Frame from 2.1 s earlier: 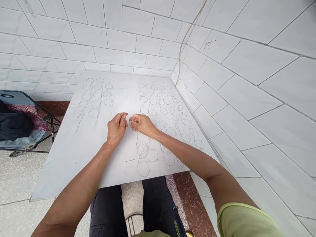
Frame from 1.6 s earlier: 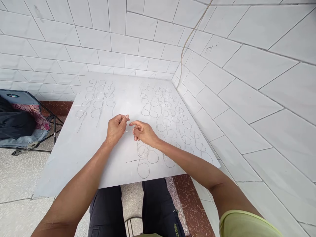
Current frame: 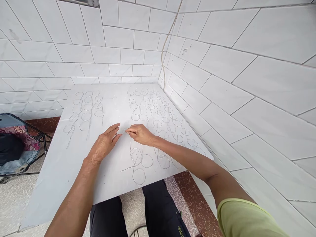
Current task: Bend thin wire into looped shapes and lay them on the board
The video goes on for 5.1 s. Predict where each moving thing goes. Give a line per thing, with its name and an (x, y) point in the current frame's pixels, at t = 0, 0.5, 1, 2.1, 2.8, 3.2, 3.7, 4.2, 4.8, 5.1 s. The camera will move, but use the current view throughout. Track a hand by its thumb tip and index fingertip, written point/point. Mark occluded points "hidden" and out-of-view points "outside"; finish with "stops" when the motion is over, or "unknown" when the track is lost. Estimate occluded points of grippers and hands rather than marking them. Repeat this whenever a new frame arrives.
thin wire loop: (122, 132) (125, 131) (116, 130) hidden hidden hidden hidden hidden (96, 124) (96, 124)
thin wire loop: (136, 159) (136, 159) (136, 159) (136, 159) (136, 159) (136, 159) (138, 158) (141, 140) (122, 130) (116, 131)
left hand: (120, 135)/(123, 128) (123, 135)/(122, 128) (104, 128)/(106, 128) (106, 133)/(108, 128) (109, 128)/(110, 128) (110, 127)/(111, 127) (112, 127)/(112, 127) (112, 128)/(113, 128) (122, 130)/(123, 134) (110, 126)/(112, 130)
right hand: (130, 133)/(125, 138) (127, 131)/(127, 134) (120, 129)/(120, 131) (105, 127)/(106, 130) (138, 148)/(145, 149) (138, 145)/(143, 145) (143, 156)/(149, 153) (142, 138)/(146, 139) (122, 127)/(127, 129) (116, 132)/(120, 136)

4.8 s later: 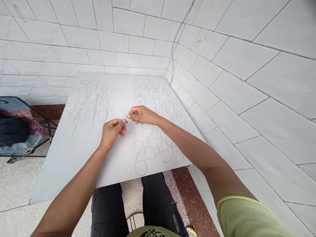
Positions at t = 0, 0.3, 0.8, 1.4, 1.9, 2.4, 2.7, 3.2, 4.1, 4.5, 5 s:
thin wire loop: (127, 120) (120, 121) (116, 119) (112, 119) (113, 119) (113, 91) (113, 87) (113, 87) (108, 83) stops
left hand: (127, 120)/(127, 125) (115, 115)/(117, 119) (110, 116)/(112, 118) (107, 115)/(110, 114) (104, 114)/(106, 113) (119, 120)/(114, 114) (120, 120)/(116, 115) (122, 122)/(117, 115) (125, 124)/(120, 116) stops
right hand: (127, 117)/(132, 120) (121, 122)/(124, 126) (119, 124)/(122, 129) (120, 129)/(120, 130) (119, 127)/(120, 129) (118, 97)/(117, 98) (120, 95)/(119, 91) (115, 96)/(116, 91) (114, 90)/(116, 84) unknown

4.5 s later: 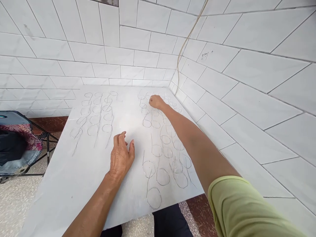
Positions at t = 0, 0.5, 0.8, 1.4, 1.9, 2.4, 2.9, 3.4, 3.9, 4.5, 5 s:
thin wire loop: (147, 122) (147, 122) (147, 120) (143, 111) (128, 130) (126, 135) (128, 136) (130, 135) (123, 114) (117, 105) (113, 101)
left hand: (132, 141)/(127, 133) (132, 141)/(127, 134) (132, 141)/(127, 134) (129, 137)/(122, 131) (119, 131)/(120, 128) (125, 135)/(124, 126) (120, 136)/(125, 131) (121, 135)/(124, 131) (121, 135)/(115, 127) (124, 137)/(119, 130) (126, 138)/(120, 130)

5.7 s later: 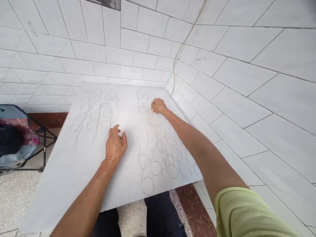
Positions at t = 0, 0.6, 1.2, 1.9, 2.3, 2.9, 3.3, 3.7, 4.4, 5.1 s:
thin wire loop: (142, 109) (142, 110) (146, 118) (143, 125) (146, 126) (145, 129) (145, 128) (144, 129) (144, 127) (136, 129)
left hand: (125, 133)/(120, 126) (125, 133)/(122, 127) (128, 134)/(125, 128) (135, 124)/(145, 129) (143, 129)/(146, 131) (143, 134)/(142, 127) (143, 134)/(142, 129) (142, 132)/(141, 129) (135, 132)/(138, 127) (134, 126)/(134, 124)
right hand: (152, 107)/(151, 107) (146, 112)/(144, 114) (151, 116)/(148, 119) (148, 123)/(146, 127) (148, 123)/(146, 127) (148, 125)/(143, 125) (148, 122)/(146, 125) (148, 123)/(144, 118) (146, 127)/(150, 133) (140, 129)/(137, 132)

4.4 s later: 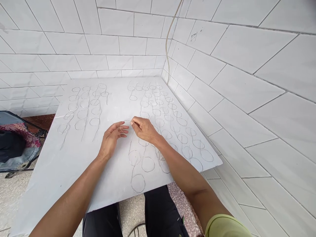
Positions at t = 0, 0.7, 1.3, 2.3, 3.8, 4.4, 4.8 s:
thin wire loop: (128, 124) (120, 126) (119, 124) (118, 123) (116, 128) (113, 131) (112, 134)
left hand: (121, 130)/(125, 123) (118, 124)/(120, 121) (114, 124)/(115, 118) (114, 124)/(114, 118) (109, 119)/(116, 121) (110, 119)/(117, 124) (109, 122)/(113, 127)
right hand: (132, 123)/(137, 129) (126, 126)/(124, 129) (124, 130)/(122, 130) (123, 130)/(127, 138) (120, 133)/(120, 138) (117, 139)/(118, 142) (117, 142)/(117, 145)

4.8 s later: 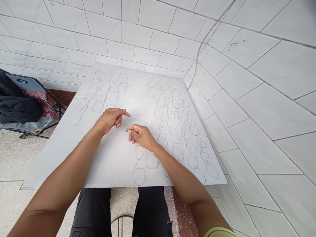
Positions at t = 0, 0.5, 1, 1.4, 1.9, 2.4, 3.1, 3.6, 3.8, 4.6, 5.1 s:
thin wire loop: (126, 122) (130, 115) (133, 114) (134, 114) (135, 113) (144, 111) (144, 110) (148, 111) (147, 114) (141, 116) (140, 118)
left hand: (126, 110)/(129, 116) (125, 104)/(130, 112) (130, 109)/(130, 115) (132, 113)/(132, 116) (133, 114)/(133, 116) (142, 124)/(140, 132) (143, 130)/(140, 135) (145, 127)/(136, 135) (145, 132)/(136, 137) (139, 125)/(142, 120) (137, 126)/(141, 118)
right hand: (128, 131)/(127, 134) (131, 127)/(130, 130) (133, 126)/(132, 129) (136, 123)/(134, 126) (139, 121)/(136, 121) (143, 120)/(142, 120) (142, 122)/(142, 120) (151, 110)/(145, 117) (149, 111)/(145, 119) (143, 117)/(140, 120) (143, 118)/(139, 120)

